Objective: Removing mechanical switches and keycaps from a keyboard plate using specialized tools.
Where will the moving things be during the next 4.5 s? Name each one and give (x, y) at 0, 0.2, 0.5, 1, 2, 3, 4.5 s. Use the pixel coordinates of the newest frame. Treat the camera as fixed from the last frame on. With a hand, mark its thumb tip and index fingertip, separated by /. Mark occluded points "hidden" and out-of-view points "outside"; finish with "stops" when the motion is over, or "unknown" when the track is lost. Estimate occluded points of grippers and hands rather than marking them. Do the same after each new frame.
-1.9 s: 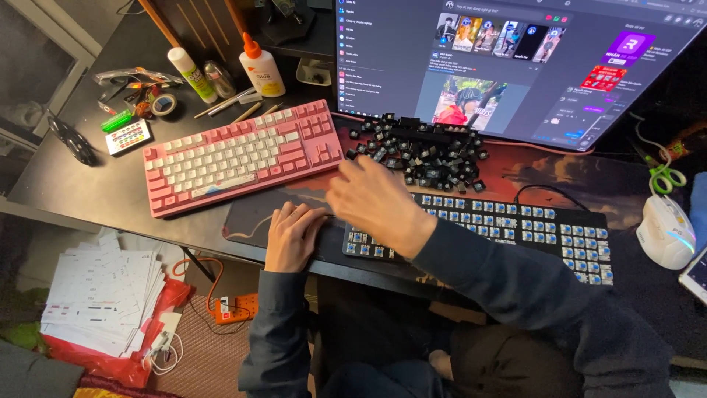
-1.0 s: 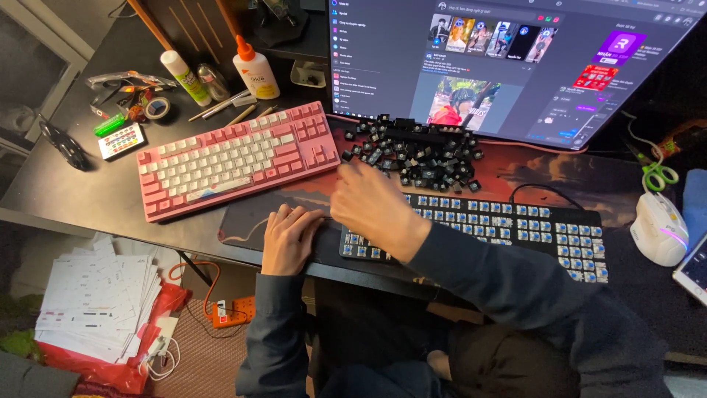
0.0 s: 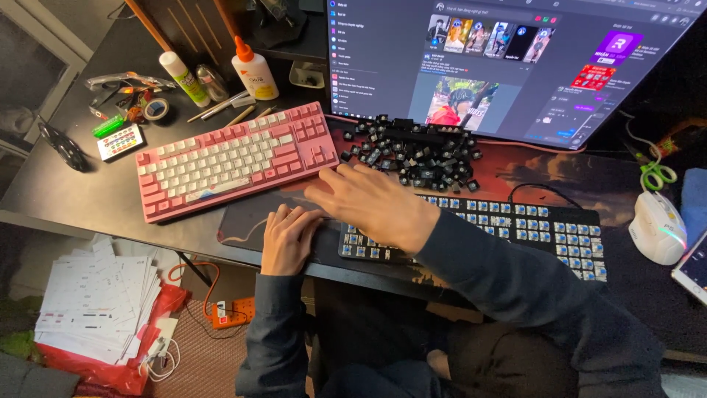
black-handled screwdriver: hidden hidden hidden hidden (342, 183) (350, 176) (402, 173)
left hand: (320, 219)/(322, 218) (320, 219)/(320, 218) (320, 219)/(322, 217) (321, 219)/(321, 219) (281, 206)/(279, 204) (286, 205)/(284, 200) (297, 212)/(291, 203)
right hand: (353, 215)/(318, 191) (340, 215)/(325, 185) (337, 214)/(332, 191) (358, 211)/(344, 191) (335, 180)/(345, 177) (344, 173)/(352, 172) (397, 172)/(401, 172)

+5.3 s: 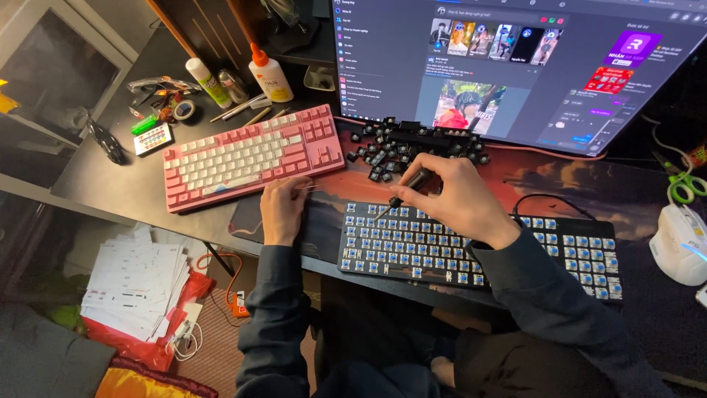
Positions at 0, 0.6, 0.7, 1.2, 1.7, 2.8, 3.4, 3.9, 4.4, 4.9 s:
black-handled screwdriver: (403, 193) (390, 174) (389, 173) (384, 180) (381, 186) (370, 190) (356, 181) (349, 182) (356, 172) hidden
thin metal tweezers: (305, 188) (328, 188) (333, 189) (335, 222) (339, 217) hidden hidden hidden hidden hidden
left hand: (310, 186)/(309, 182) (337, 193)/(338, 182) (340, 195)/(340, 188) (341, 225)/(339, 219) stops
right hand: (396, 197)/(399, 191) (383, 172)/(387, 165) (381, 170)/(385, 164) (378, 175)/(383, 171) (380, 179)/(383, 175) (366, 187)/(370, 181) (349, 187)/(362, 178) (359, 201)/(358, 177) (365, 193)/(350, 169) (370, 198)/(365, 175)

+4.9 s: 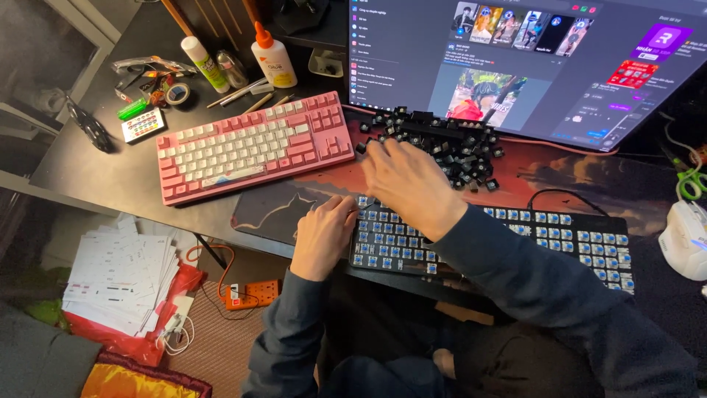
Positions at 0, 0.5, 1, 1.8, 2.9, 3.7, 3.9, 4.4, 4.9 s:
right hand: (384, 191)/(380, 168) (386, 178)/(376, 180) (375, 183)/(368, 185) (396, 175)/(395, 186) (394, 181)/(377, 169) (405, 188)/(381, 176) (395, 181)/(387, 178) (382, 181)/(375, 185) (370, 186)/(375, 183)

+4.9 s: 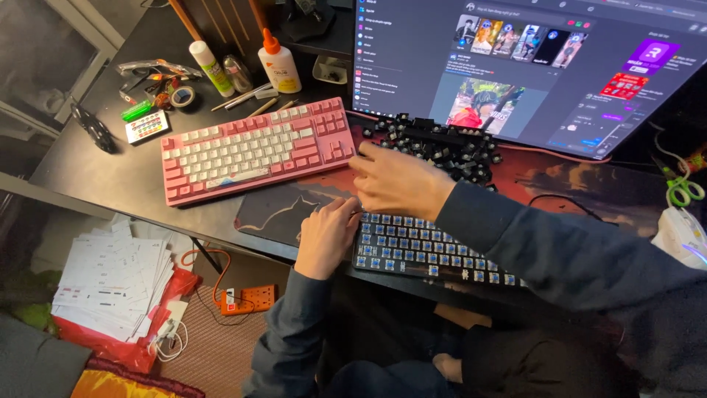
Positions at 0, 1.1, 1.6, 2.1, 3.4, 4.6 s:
black-handled screwdriver: hidden (364, 159) (361, 161) (383, 182) (399, 189) (430, 185)
thin metal tweezers: hidden hidden hidden hidden (351, 209) (302, 191)
left hand: (356, 218)/(355, 214) (357, 217)/(356, 214) (356, 218)/(355, 214) (358, 219)/(356, 215) (357, 212)/(357, 207) (310, 193)/(306, 189)
right hand: (373, 189)/(378, 186) (379, 186)/(378, 188) (371, 188)/(373, 188) (389, 180)/(391, 180) (420, 187)/(412, 180) (425, 194)/(426, 184)

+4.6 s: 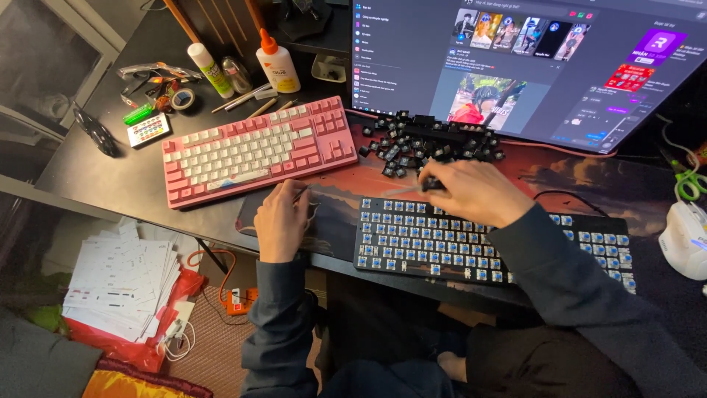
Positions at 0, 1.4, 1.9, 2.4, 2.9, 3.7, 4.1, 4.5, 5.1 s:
black-handled screwdriver: (429, 185) (487, 215) (536, 260) (527, 251) (484, 198) (465, 195) (464, 200) (452, 206) (450, 208)
thin metal tweezers: (300, 192) (374, 203) (380, 200) hidden hidden hidden hidden hidden hidden
left hand: (308, 194)/(304, 190) (376, 205)/(380, 200) (387, 202)/(387, 200) (423, 193)/(423, 193) (429, 194)/(426, 196) (429, 195)/(426, 199) (429, 196)/(426, 201) (428, 196)/(422, 199) (428, 200)/(428, 204)
right hand: (423, 194)/(425, 183) (484, 222)/(474, 209) (519, 295)/(527, 266) (518, 264)/(511, 240) (473, 201)/(472, 192) (454, 199)/(455, 191) (454, 204)/(461, 199) (455, 212)/(440, 189) (480, 203)/(478, 217)

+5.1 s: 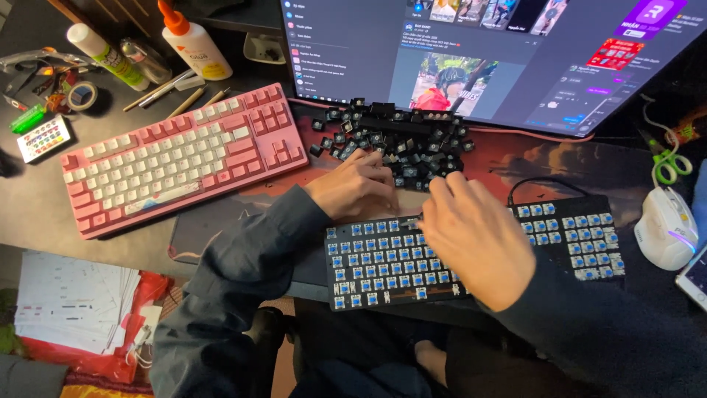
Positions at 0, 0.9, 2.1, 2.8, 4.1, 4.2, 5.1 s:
left hand: (394, 207)/(395, 210) (376, 201)/(383, 204) (395, 206)/(387, 207) (393, 203)/(391, 206) (395, 208)/(391, 207) stops
right hand: (451, 215)/(450, 233) (402, 241)/(406, 244) (422, 225)/(426, 218) (434, 219)/(433, 226) (427, 230)/(430, 222) (428, 226)/(441, 219) (423, 238)/(417, 236)

